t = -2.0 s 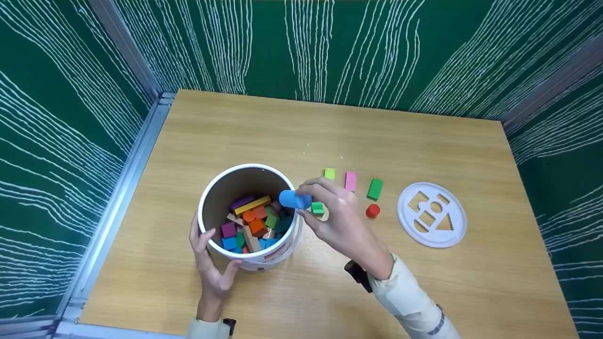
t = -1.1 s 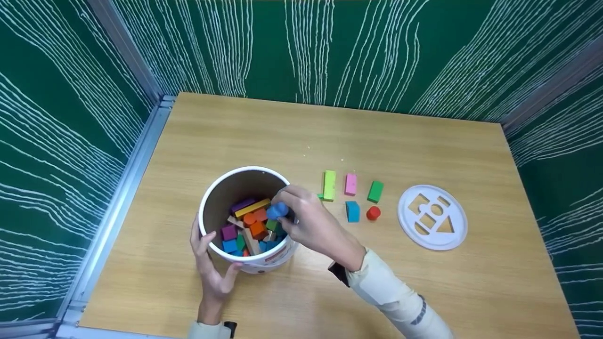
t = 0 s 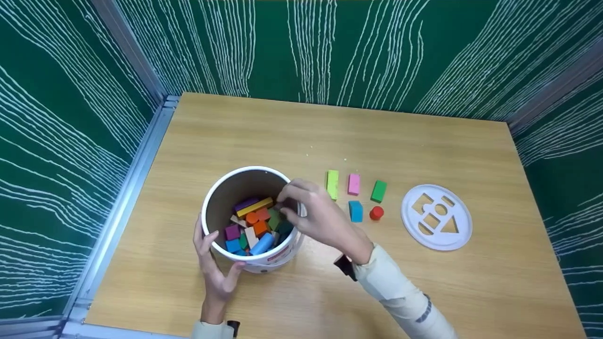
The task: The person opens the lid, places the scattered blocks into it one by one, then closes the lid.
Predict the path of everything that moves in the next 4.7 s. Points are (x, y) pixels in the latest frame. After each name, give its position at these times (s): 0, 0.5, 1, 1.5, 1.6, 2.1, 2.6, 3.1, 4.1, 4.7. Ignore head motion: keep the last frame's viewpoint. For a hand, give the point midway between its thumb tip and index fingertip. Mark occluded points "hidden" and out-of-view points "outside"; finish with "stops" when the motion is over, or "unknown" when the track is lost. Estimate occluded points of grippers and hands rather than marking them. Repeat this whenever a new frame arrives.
right hand: (290, 207) (307, 201) (318, 198) (326, 198) (327, 199) (329, 202) (328, 203) (331, 207) stops

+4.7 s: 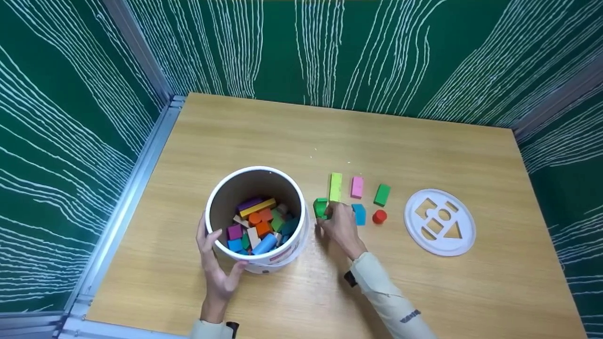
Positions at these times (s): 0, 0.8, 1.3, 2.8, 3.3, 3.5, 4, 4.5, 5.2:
green arch block: (321, 208) (322, 209) (324, 209) (329, 204) (329, 201) (330, 199) (330, 194) (330, 190) (320, 189)
right hand: (334, 214) (336, 214) (336, 211) (342, 207) (342, 205) (342, 203) (344, 199) (344, 197) (334, 196)

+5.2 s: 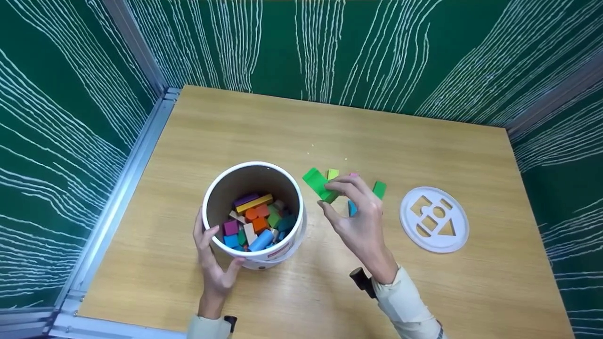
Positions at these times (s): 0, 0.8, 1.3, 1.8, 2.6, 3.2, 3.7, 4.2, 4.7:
green arch block: (320, 186) (287, 197) (281, 200) (272, 209) stops
right hand: (334, 193) (300, 205) (293, 206) (282, 212) (289, 212) (310, 205) (326, 201) (340, 201) (350, 203)

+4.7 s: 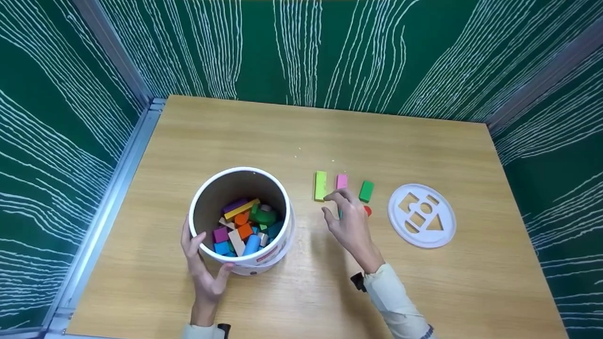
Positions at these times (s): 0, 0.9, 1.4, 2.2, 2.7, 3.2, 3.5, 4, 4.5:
right hand: (337, 203) (348, 208) (352, 209) (351, 216) (351, 215) (352, 213) (354, 212) (353, 208) (352, 205)

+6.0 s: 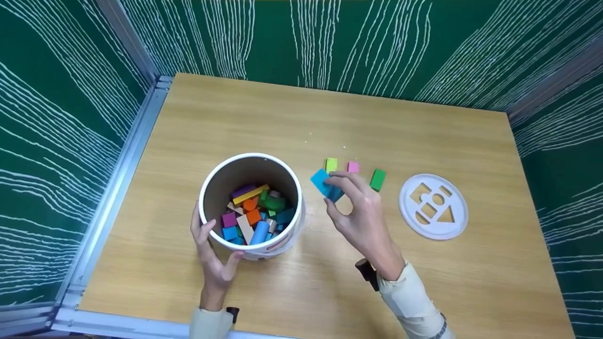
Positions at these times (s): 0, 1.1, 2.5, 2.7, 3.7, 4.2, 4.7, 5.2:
teal blue triangular block: (327, 186) (276, 195) (276, 223) stops
right hand: (337, 189) (286, 200) (287, 204) (297, 199) (338, 191) (353, 193) (364, 193) (376, 193)

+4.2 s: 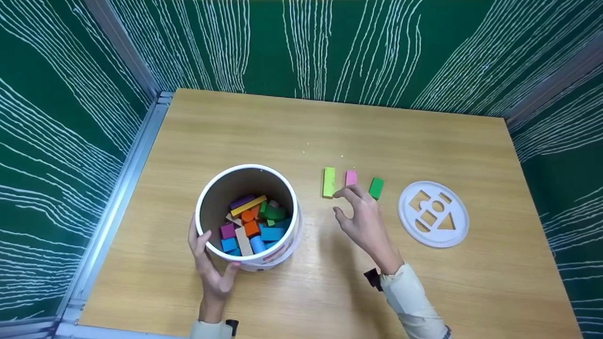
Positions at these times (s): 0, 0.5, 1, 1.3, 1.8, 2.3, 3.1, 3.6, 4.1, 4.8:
right hand: (348, 201) (360, 202) (373, 201) (377, 202) (379, 204) (381, 208) (382, 215) (380, 218) (378, 218) (374, 208)

